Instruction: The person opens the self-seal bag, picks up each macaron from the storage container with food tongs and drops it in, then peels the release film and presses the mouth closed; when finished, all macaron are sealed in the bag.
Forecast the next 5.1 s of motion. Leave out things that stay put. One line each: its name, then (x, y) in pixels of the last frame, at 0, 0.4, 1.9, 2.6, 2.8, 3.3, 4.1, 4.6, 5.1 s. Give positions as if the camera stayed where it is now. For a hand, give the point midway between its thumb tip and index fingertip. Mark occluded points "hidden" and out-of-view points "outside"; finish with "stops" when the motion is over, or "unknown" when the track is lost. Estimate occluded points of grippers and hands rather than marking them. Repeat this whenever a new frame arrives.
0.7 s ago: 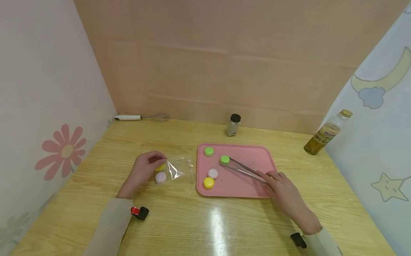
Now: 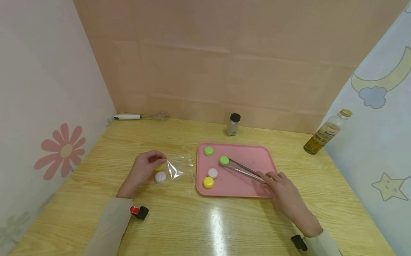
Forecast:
metal food tongs: (250, 172) (248, 172) (201, 171) (195, 170) (196, 170) (196, 170) (213, 172) (230, 175) (245, 182)
green macaron: (224, 161) (221, 159) (173, 166) (168, 164) stops
right hand: (264, 181) (263, 181) (217, 175) (212, 173) (212, 173) (213, 173) (233, 178) (249, 184) (266, 191)

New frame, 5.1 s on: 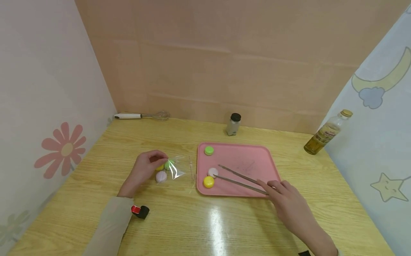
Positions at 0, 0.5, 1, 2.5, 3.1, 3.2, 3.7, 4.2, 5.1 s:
metal food tongs: (246, 182) (252, 187) (248, 186) (243, 182) (232, 176) (229, 175) (216, 174) (209, 176) (202, 175)
pale pink macaron: (213, 172) (213, 172) (213, 172) (212, 170) (202, 166) (199, 166) (187, 167) (180, 172) (171, 173)
right hand: (267, 191) (272, 195) (264, 193) (258, 189) (249, 183) (246, 182) (236, 179) (225, 180) (216, 180)

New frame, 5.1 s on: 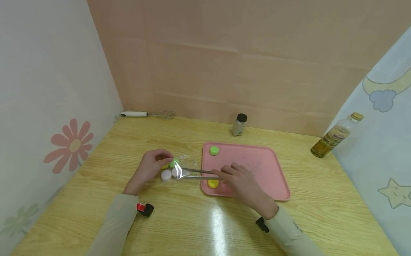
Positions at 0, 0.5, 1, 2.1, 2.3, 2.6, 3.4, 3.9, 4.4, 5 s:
metal food tongs: (206, 175) (207, 175) (218, 175) (255, 188) (254, 190) (251, 192) (244, 190) (245, 190) (244, 185) (230, 173)
yellow macaron: (213, 183) (213, 183) (213, 183) (213, 183) (213, 183) (213, 183) (213, 183) (214, 182) (213, 175) (201, 166)
right hand: (220, 180) (222, 181) (237, 181) (277, 195) (277, 198) (272, 198) (260, 196) (264, 197) (265, 190) (248, 179)

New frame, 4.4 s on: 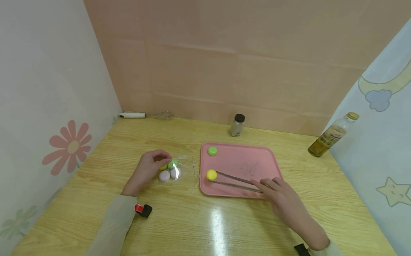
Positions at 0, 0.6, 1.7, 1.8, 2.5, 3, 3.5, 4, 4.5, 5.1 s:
metal food tongs: (243, 184) (229, 173) (211, 168) (211, 168) (213, 169) (226, 171) (245, 174) (252, 170) (246, 167) (239, 163)
yellow macaron: (211, 175) (200, 166) (184, 163) stops
right hand: (263, 189) (246, 179) (226, 173) (225, 172) (230, 174) (244, 177) (262, 180) (267, 179) (263, 174) (254, 169)

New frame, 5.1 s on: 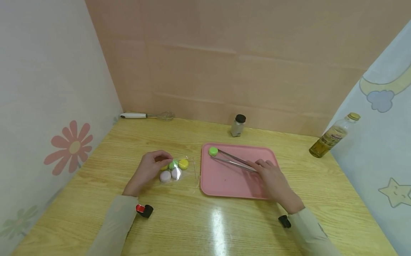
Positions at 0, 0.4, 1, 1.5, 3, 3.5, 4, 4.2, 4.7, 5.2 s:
metal food tongs: (240, 163) (239, 162) (239, 163) (234, 166) (216, 180) (220, 179) (231, 178) (241, 179) (276, 176) (308, 180)
green macaron: (213, 151) (213, 151) (212, 152) (205, 156) (186, 176) stops
right hand: (254, 169) (251, 168) (253, 168) (250, 174) (234, 184) (238, 184) (249, 184) (259, 186) (295, 188) (326, 193)

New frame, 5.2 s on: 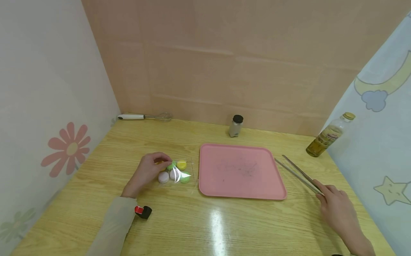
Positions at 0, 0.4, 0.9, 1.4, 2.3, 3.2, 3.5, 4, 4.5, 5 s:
metal food tongs: (304, 179) (311, 181) (311, 184) (306, 180) (316, 190) stops
clear self-seal plastic bag: (177, 172) (178, 172) (178, 172) (178, 173) (176, 173) (176, 173) (176, 173) (179, 173) (192, 174) (210, 179)
green macaron: (171, 166) (171, 166) (171, 166) (171, 166) (171, 166) (171, 166) (171, 166) (172, 166) (187, 168) (202, 187)
pale pink macaron: (174, 174) (174, 174) (174, 174) (174, 174) (174, 174) (174, 174) (174, 174) (178, 173) (193, 177) hidden
yellow macaron: (181, 165) (181, 165) (181, 165) (181, 165) (181, 165) (181, 165) (181, 165) (181, 162) (191, 160) (198, 179)
green macaron: (184, 177) (184, 177) (184, 177) (184, 177) (184, 177) (184, 177) (184, 177) (188, 171) (200, 172) (217, 187)
pale pink macaron: (163, 178) (163, 178) (163, 178) (163, 178) (163, 178) (163, 178) (163, 178) (171, 182) (193, 182) (210, 193)
left hand: (173, 164) (173, 164) (172, 164) (172, 164) (178, 157) (187, 158) (186, 158) (182, 152) (187, 150) (195, 156)
right hand: (323, 191) (329, 193) (327, 198) (309, 192) (197, 202) (184, 190) (184, 190) (191, 188) (210, 187) (239, 185)

